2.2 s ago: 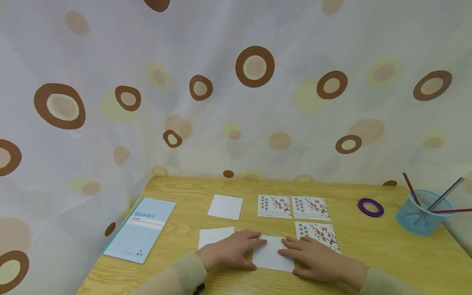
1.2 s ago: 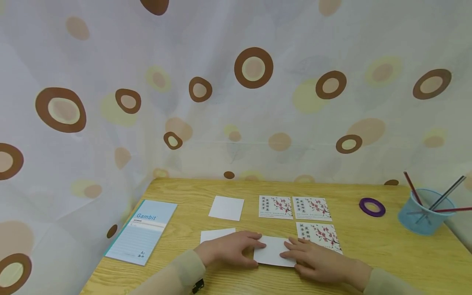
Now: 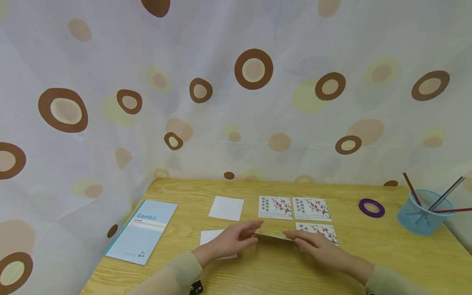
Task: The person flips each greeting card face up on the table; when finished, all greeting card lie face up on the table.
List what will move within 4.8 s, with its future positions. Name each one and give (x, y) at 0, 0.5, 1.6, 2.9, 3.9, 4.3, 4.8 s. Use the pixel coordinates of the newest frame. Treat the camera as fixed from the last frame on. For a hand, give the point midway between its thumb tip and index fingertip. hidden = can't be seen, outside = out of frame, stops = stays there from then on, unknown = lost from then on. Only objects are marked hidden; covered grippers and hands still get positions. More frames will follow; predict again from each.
greeting card with pink carnations: (274, 236) (276, 225) (276, 231) (276, 232) (273, 235) stops
left hand: (265, 227) (260, 216) (261, 221) (262, 219) (257, 216) (242, 207) (228, 208)
right hand: (292, 232) (296, 216) (296, 216) (294, 217) (294, 213) (287, 202) (273, 197)

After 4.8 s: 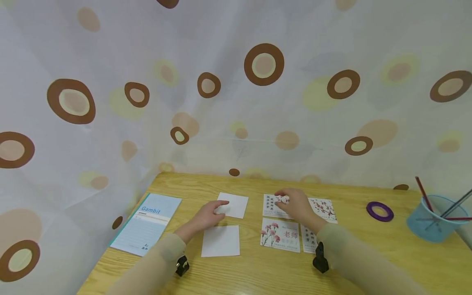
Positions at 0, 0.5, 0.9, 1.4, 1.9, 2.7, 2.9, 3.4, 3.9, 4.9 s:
greeting card with red plum blossoms: (232, 206) (232, 206) (232, 206) (231, 206) (231, 206) (230, 204) (230, 204) (231, 201) (234, 198) (242, 193)
left hand: (233, 206) (228, 207) (226, 207) (225, 207) (227, 207) (223, 203) (224, 203) (225, 201) (224, 199) (231, 193)
right hand: (279, 196) (264, 201) (251, 207) (245, 210) (245, 209) (245, 209) (245, 210) (246, 203) (252, 190) (264, 188)

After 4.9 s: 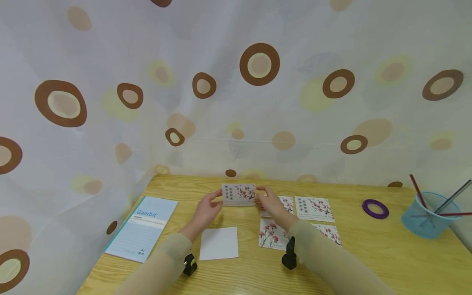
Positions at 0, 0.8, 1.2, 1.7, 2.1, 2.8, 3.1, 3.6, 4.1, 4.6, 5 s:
greeting card with red plum blossoms: (239, 194) (240, 196) (241, 198) (243, 202) stops
left hand: (228, 194) (230, 195) (231, 196) (232, 198) (233, 198) (234, 199) (234, 199) (234, 208) (228, 228) (227, 240) (225, 239)
right hand: (261, 189) (262, 190) (263, 192) (264, 197) (261, 200) (261, 203) (262, 204) (262, 211) (253, 222) (239, 239) (237, 243)

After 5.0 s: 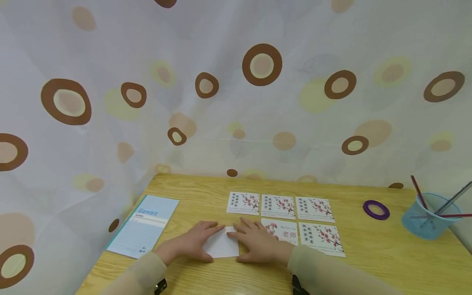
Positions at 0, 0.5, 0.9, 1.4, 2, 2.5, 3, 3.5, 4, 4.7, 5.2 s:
greeting card with red plum blossoms: (221, 243) (221, 242) (221, 241) (222, 234) (225, 224) (230, 221) (235, 222) (238, 224) (240, 226) stops
left hand: (226, 238) (226, 237) (225, 236) (222, 230) (219, 214) (219, 210) (223, 211) (227, 213) stops
right hand: (237, 242) (237, 243) (238, 241) (240, 236) (244, 219) (249, 211) (255, 209) (258, 211) stops

